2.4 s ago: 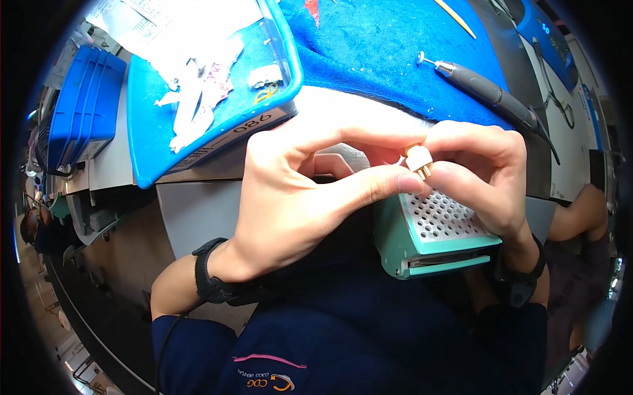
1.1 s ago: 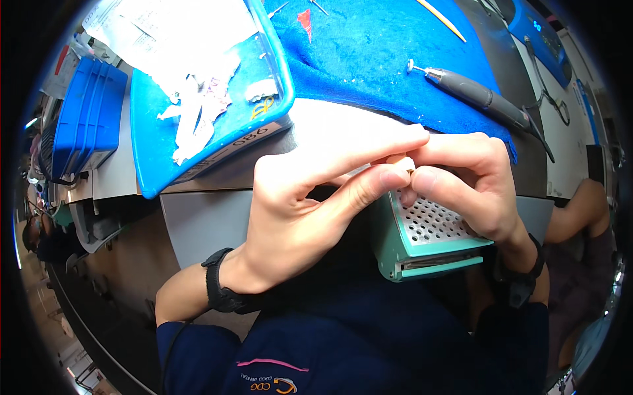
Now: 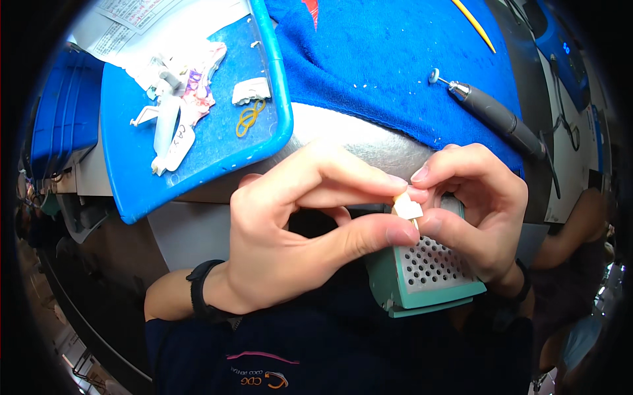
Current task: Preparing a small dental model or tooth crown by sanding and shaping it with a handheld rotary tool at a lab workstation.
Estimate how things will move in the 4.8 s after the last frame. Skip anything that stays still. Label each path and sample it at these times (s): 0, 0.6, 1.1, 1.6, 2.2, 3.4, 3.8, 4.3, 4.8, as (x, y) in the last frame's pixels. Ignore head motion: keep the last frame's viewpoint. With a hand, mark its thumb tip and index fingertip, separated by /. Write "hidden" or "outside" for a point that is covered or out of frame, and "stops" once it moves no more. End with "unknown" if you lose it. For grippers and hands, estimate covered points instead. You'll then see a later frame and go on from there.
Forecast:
small tooth model with crown and brass pins: (408, 207) (410, 208) (400, 193) (328, 87) hidden hidden hidden hidden hidden
dark gray rotary handpiece: (497, 118) (497, 118) (497, 118) (497, 118) (486, 103) (517, 121) (489, 56) (465, 76) (471, 73)
disc grinding bur: (436, 76) (436, 76) (436, 76) (436, 76) (431, 64) hidden hidden (354, 41) (354, 41)
left hand: (392, 236)/(378, 184) (385, 238)/(371, 188) (377, 209)/(368, 160) (322, 97)/(317, 69) (346, 88)/(331, 59) (428, 150)/(401, 139) (414, 32)/outside outside outside
right hand: (415, 228)/(419, 179) (418, 226)/(416, 184) (419, 209)/(413, 171) (456, 176)/(446, 170) (495, 123)/(508, 106) (469, 83)/(509, 101) (488, 64)/(517, 73) (480, 84)/(491, 81) (484, 78)/(501, 87)

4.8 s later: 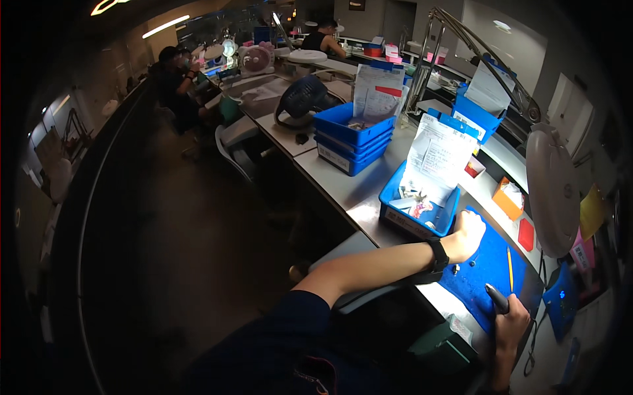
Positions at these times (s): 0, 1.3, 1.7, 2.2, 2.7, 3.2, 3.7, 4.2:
dark gray rotary handpiece: (500, 300) (493, 303) (495, 304) (494, 306) (495, 305) (494, 307) stops
left hand: (471, 238)/(473, 229) (475, 288)/(474, 283) (477, 287)/(475, 283) (476, 288)/(474, 285) (476, 287)/(474, 284) (477, 287)/(476, 284) (476, 286)/(475, 283) (476, 307)/(479, 294)
right hand: (504, 305)/(510, 310) (483, 305)/(494, 293) (484, 305)/(496, 294) (483, 305)/(495, 296) (479, 306)/(496, 295) unknown

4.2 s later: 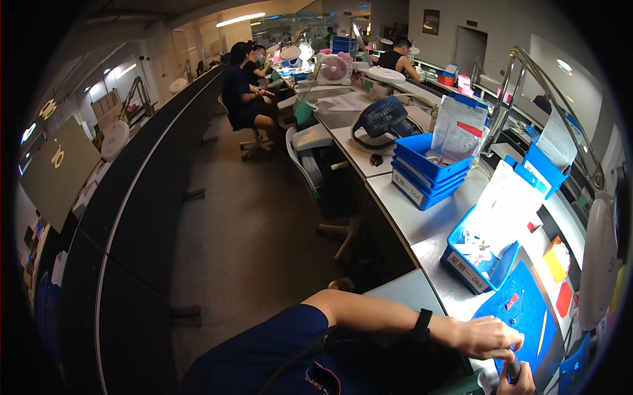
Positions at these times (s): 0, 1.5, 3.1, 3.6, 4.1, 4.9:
dark gray rotary handpiece: (514, 369) (509, 367) (497, 372) (502, 369) (505, 363) (528, 347)
cream cylindrical grinding bur: hidden (497, 342) (481, 347) (487, 345) (489, 340) (486, 350)
left hand: (501, 363)/(507, 350) outside unknown
right hand: (494, 367)/(511, 356) (501, 365)/(514, 361) (485, 374)/(502, 378) (482, 372)/(502, 380) (501, 369)/(514, 367) (499, 376)/(507, 353)

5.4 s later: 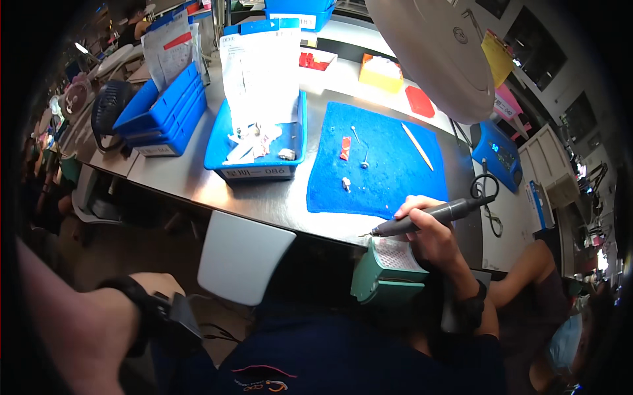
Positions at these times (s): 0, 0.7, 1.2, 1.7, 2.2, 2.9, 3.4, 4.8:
small tooth model with crown and brass pins: (346, 184) (346, 184) (346, 184) (347, 187) (347, 190) (397, 229) (378, 225) (375, 219)
dark gray rotary handpiece: (427, 217) (419, 230) (424, 215) (446, 206) (446, 205) (449, 214) (438, 228) (434, 230)
cream cylindrical grinding bur: (363, 235) (359, 248) (377, 226) (392, 218) (408, 208) (412, 198) (397, 222) (390, 230)
right hand: (407, 221)/(394, 226) (403, 227)/(391, 233) (415, 214)/(412, 206) (452, 192)/(441, 184) (443, 197)/(427, 200) (455, 200)/(432, 193) (435, 227)/(411, 219) (427, 232)/(403, 225)

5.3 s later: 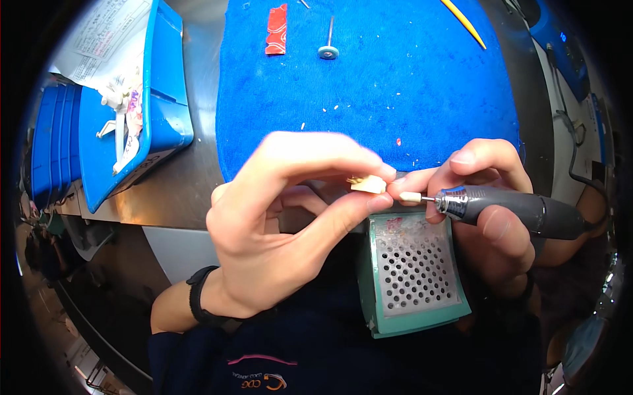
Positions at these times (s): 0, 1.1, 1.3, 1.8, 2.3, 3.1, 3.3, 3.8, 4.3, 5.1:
small tooth model with crown and brass pins: (370, 184) (376, 196) (376, 197) (375, 191) (317, 128) hidden hidden hidden (325, 129) hidden
dark gray rotary handpiece: (514, 210) (504, 213) (503, 213) (514, 207) (526, 189) (447, 149) (453, 127) (492, 91) (525, 182) (519, 179)
cream cylindrical grinding bur: (411, 197) (402, 196) (403, 197) (413, 192) (415, 211) hidden hidden hidden (461, 235) (454, 182)
left hand: (366, 199)/(348, 156) (363, 209)/(352, 187) (362, 210)/(350, 188) (365, 206)/(348, 181) (316, 143)/(313, 112) (385, 213)/(372, 142) (399, 119)/(357, 91) (402, 116)/(397, 39) (349, 152)/(322, 98) (357, 206)/(353, 161)
right hand: (500, 212)/(452, 166) (492, 213)/(447, 180) (493, 210)/(447, 180) (498, 197)/(444, 178) (520, 149)/(463, 160) (465, 131)/(473, 113) (456, 137)/(467, 129) (454, 282)/(441, 184) (577, 112)/(491, 131) (539, 158)/(481, 147)

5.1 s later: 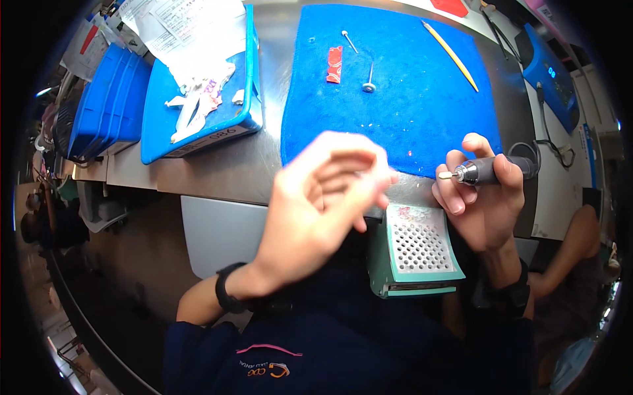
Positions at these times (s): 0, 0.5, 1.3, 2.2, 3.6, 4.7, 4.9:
small tooth model with crown and brass pins: hidden hidden (416, 149) (392, 167) (395, 177) stops
dark gray rotary handpiece: (492, 171) (483, 154) (484, 169) (491, 188) (489, 191) stops
cream cylindrical grinding bur: (446, 175) hidden hidden (414, 173) (408, 175) stops
left hand: (381, 180)/(380, 153) (396, 164)/(404, 151) (422, 161)/(408, 140) (389, 178)/(380, 147) (377, 190)/(386, 162) stops
right hand: (506, 156)/(463, 149) (502, 141)/(472, 142) (499, 160)/(481, 160) (476, 176)/(439, 165) (464, 183)/(434, 176) stops

